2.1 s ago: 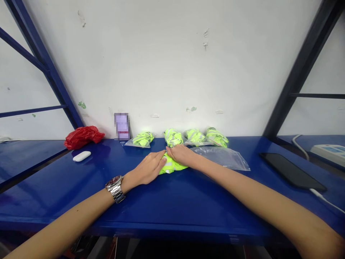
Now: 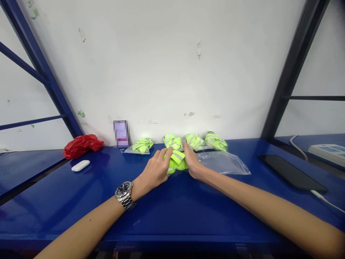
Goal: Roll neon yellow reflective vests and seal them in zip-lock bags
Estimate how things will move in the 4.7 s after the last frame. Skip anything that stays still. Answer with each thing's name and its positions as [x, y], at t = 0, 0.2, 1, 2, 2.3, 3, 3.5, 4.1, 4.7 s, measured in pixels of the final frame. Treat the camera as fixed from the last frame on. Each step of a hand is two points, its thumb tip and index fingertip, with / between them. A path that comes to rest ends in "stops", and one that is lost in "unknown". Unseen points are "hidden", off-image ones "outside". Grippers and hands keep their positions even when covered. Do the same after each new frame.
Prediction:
neon yellow reflective vest: [176, 161] [172, 159] [178, 167] [174, 177] [178, 170] [182, 164] [180, 163] [182, 167] [190, 144]
clear zip-lock bag: [224, 163] [224, 163] [224, 163] [224, 163] [224, 163] [224, 163] [224, 163] [224, 163] [212, 167]
left hand: [166, 169]/[174, 148] [159, 164]/[171, 147] [176, 175]/[181, 156] [176, 191]/[174, 165] [174, 185]/[175, 157] [179, 175]/[180, 148] [176, 168]/[179, 150] [180, 173]/[180, 153] [192, 180]/[195, 173]

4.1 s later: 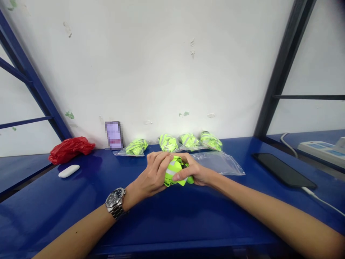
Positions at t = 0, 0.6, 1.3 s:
neon yellow reflective vest: [177, 171] [185, 147] [202, 147]
clear zip-lock bag: [218, 163] [208, 170] [164, 176]
left hand: [175, 178]/[175, 157] [188, 185]/[191, 177] [165, 186]/[153, 182]
right hand: [177, 182]/[168, 166] [186, 153]/[182, 144] [206, 151]/[198, 143]

